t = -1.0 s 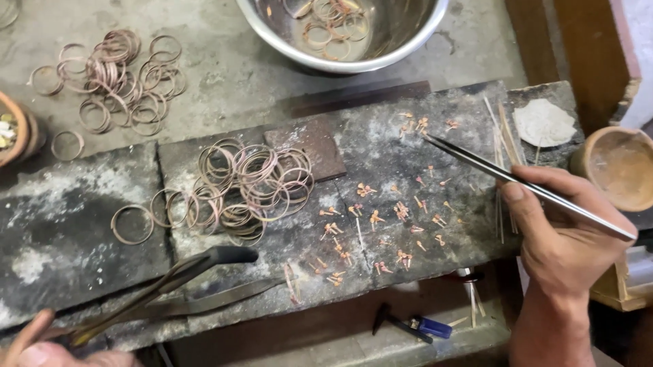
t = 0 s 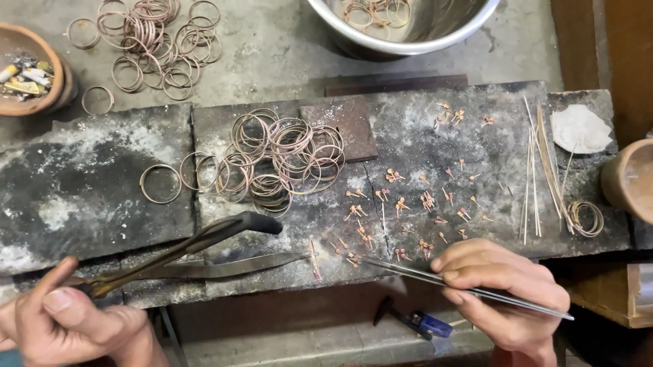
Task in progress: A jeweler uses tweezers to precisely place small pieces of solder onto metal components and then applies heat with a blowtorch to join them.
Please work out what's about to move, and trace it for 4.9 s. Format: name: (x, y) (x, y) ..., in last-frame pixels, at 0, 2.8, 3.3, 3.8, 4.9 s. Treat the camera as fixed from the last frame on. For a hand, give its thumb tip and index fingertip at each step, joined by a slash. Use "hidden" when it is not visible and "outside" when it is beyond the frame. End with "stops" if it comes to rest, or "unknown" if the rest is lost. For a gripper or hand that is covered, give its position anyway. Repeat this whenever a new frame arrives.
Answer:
steel tweezers: (464, 288) (495, 201) (507, 209) (494, 202) (505, 225)
tiny copper stud: (439, 121) (437, 115) (437, 118) (439, 116) (396, 169)
left hand: (48, 295)/(67, 261) (68, 274)/(67, 259) (77, 278)/(61, 257) (65, 273)/(69, 260) (50, 285)/(61, 257)
right hand: (443, 294)/(449, 282) (480, 190)/(495, 179) (494, 198)/(503, 191) (480, 189)/(489, 180) (487, 220)/(497, 212)

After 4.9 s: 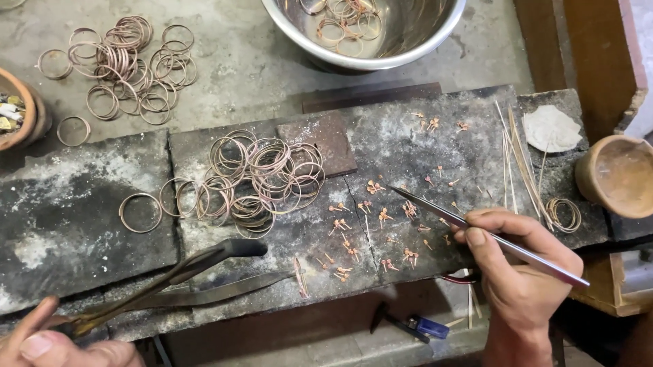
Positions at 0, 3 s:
left hand: (28, 338)/(41, 303) (131, 354)/(84, 328)
right hand: (470, 231)/(479, 222) (483, 226)/(486, 224)

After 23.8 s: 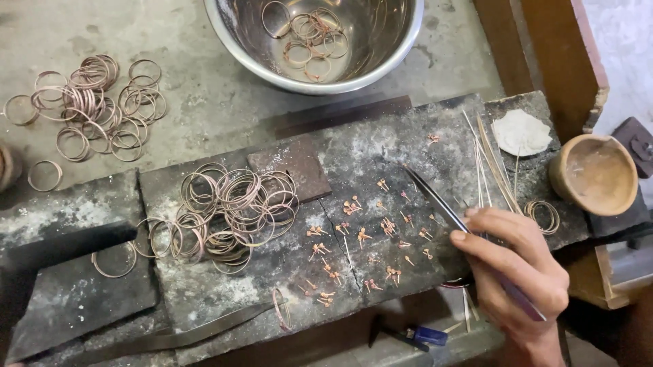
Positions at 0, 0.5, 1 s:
steel tweezers: (473, 243) (486, 243) (495, 249)
tiny copper stud: (404, 166) (399, 169) (395, 178)
right hand: (469, 243)/(458, 237) (467, 233)/(477, 222) (476, 236)/(482, 230)

